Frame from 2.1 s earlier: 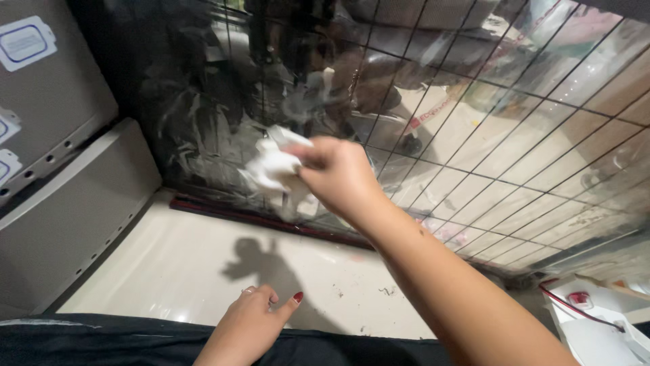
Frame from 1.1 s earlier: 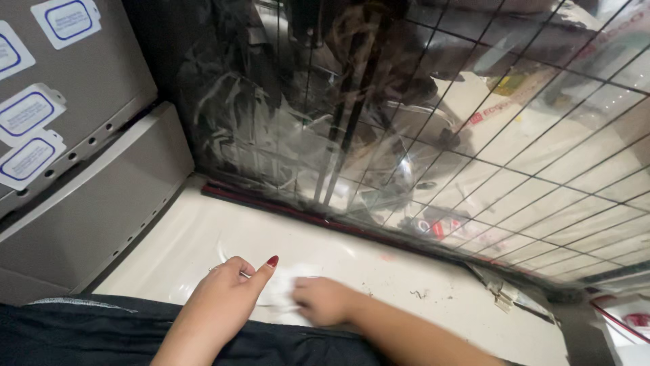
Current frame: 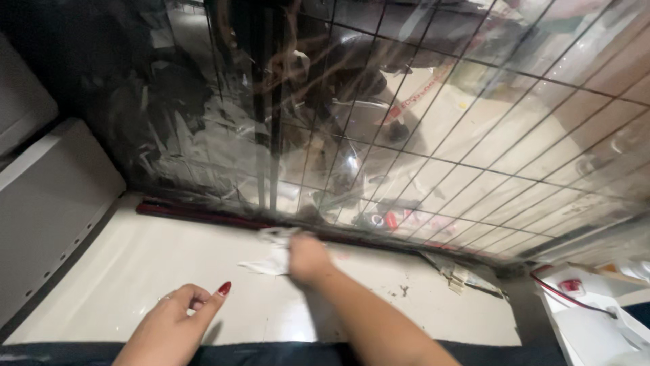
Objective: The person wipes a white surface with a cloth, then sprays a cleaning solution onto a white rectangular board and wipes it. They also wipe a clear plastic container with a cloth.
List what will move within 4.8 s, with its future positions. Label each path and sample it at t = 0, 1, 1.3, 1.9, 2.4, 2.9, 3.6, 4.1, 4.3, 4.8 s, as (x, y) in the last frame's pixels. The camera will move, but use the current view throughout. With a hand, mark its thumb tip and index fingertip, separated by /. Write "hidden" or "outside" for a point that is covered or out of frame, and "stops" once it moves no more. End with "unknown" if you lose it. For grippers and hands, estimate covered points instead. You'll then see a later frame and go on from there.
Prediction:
thin white wiping cloth: (272, 254) (206, 247) (386, 260) (234, 319) (300, 317) (332, 323) (111, 297) (120, 327) (232, 324) (203, 304)
left hand: (219, 297)/(203, 306) (222, 292)/(207, 299) (222, 289)/(207, 302) (227, 289)/(212, 307) (230, 289)/(216, 308) (220, 293)/(208, 309) outside outside/(13, 273) outside/(2, 276) (10, 245)/(32, 251)
right hand: (296, 255)/(296, 253) (232, 254)/(232, 250) (377, 272)/(382, 265) (249, 348)/(256, 340) (330, 341)/(329, 332) (370, 348)/(363, 342) (117, 302)/(115, 290) (159, 354)/(153, 351) (263, 351)/(256, 346) (209, 314)/(199, 296)

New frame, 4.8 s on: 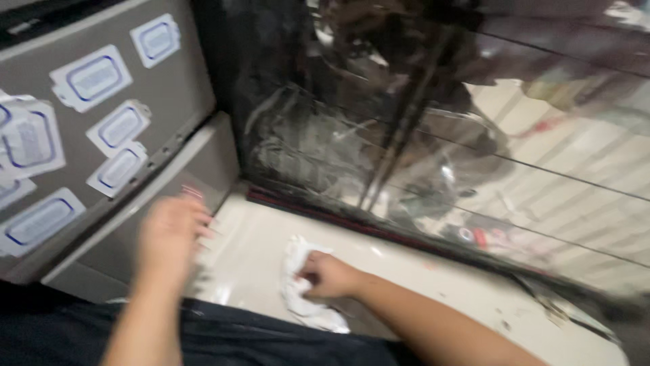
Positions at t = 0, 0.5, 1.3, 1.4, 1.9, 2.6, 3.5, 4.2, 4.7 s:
thin white wiping cloth: (302, 289) (247, 199) (234, 236) (227, 232) (235, 211) (235, 265) (277, 275) (482, 292) (387, 308)
left hand: (193, 207)/(202, 215) (210, 239)/(213, 250) (157, 233)/(194, 251) (154, 234)/(193, 251) (154, 233)/(192, 251) (158, 235)/(193, 253) (232, 243)/(243, 280) (343, 264)/(334, 287) (337, 275)/(329, 289)
right hand: (307, 299)/(298, 281) (228, 221)/(234, 204) (195, 263)/(191, 246) (208, 250)/(205, 236) (232, 225)/(241, 201) (244, 298)/(229, 274) (283, 308)/(276, 302) (496, 333)/(482, 307) (410, 325)/(409, 316)

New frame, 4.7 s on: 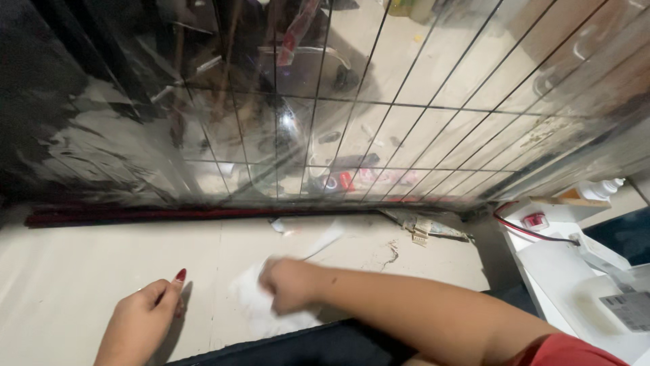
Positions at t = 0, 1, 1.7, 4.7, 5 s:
thin white wiping cloth: (259, 295) (410, 282) (349, 299) (420, 281) (419, 282)
left hand: (177, 284)/(177, 301) (190, 282)/(186, 295) (186, 286)/(185, 309) (190, 304)/(168, 322) (193, 302)/(172, 320)
right hand: (287, 303)/(286, 294) (436, 296)/(436, 293) (383, 310)/(380, 304) (439, 239)/(434, 244) (429, 298)/(433, 294)

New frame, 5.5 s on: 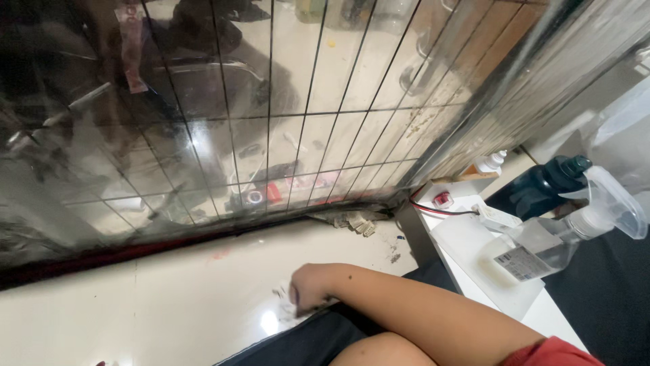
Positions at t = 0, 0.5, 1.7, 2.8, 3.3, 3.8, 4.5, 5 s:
thin white wiping cloth: (287, 300) hidden (419, 254) (388, 255) (346, 271) (323, 229) (346, 221) (305, 221)
right hand: (301, 310)/(310, 301) (353, 273)/(362, 269) (328, 272)/(337, 261) (331, 266)/(335, 259) (336, 244)/(339, 239) (302, 249)/(304, 237) (309, 242)/(333, 234) (268, 256)/(289, 232)

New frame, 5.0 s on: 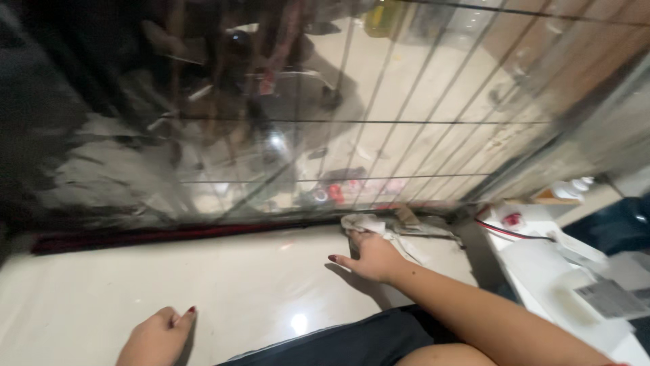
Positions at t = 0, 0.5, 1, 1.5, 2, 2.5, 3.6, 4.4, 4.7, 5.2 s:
thin white wiping cloth: (372, 230) (360, 243) (339, 246) (370, 249) hidden hidden hidden (443, 273) stops
black cloth: hidden hidden hidden hidden hidden hidden (623, 348) outside (527, 346) (510, 346)
left hand: (190, 314)/(174, 333) (186, 312)/(173, 337) (189, 313)/(172, 336) (192, 309)/(179, 326) (38, 360)/(29, 353) outside outside outside (582, 348)/(570, 338) (557, 340)/(541, 332)
right hand: (335, 258)/(353, 238) (359, 251)/(377, 257) (338, 291)/(334, 258) (383, 259)/(387, 248) (346, 248)/(354, 235) unknown

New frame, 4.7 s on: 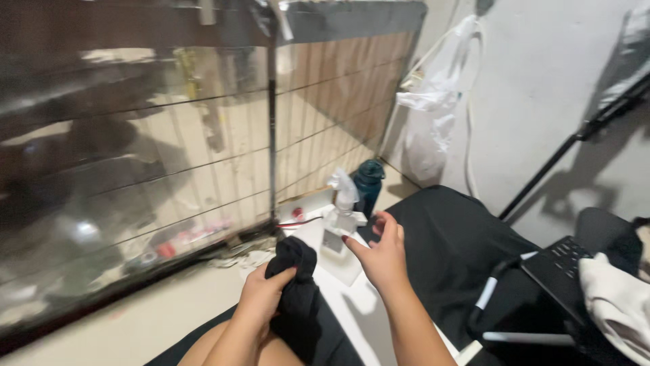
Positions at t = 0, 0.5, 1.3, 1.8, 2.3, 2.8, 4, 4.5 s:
clear spray bottle: (339, 229) (348, 227) (423, 248) (435, 253) (435, 253) hidden (319, 204) outside
black cloth: (295, 285) (300, 291) (334, 293) (381, 305) (381, 305) (381, 305) (381, 305) hidden
cream folded cloth: (620, 300) (620, 300) (620, 300) (620, 300) (647, 317) (624, 252) outside outside
clear plastic container: hidden hidden outside outside outside (639, 298) hidden hidden
left hand: (295, 269)/(297, 267) (301, 272)/(300, 272) (340, 281)/(329, 266) (434, 264)/(412, 255) (620, 300)/(570, 294) (560, 209)/(555, 224) outside outside
right hand: (344, 240)/(375, 214) (346, 216)/(365, 186) (420, 231)/(440, 211) (452, 263)/(481, 235) outside outside (309, 205)/(308, 182) outside

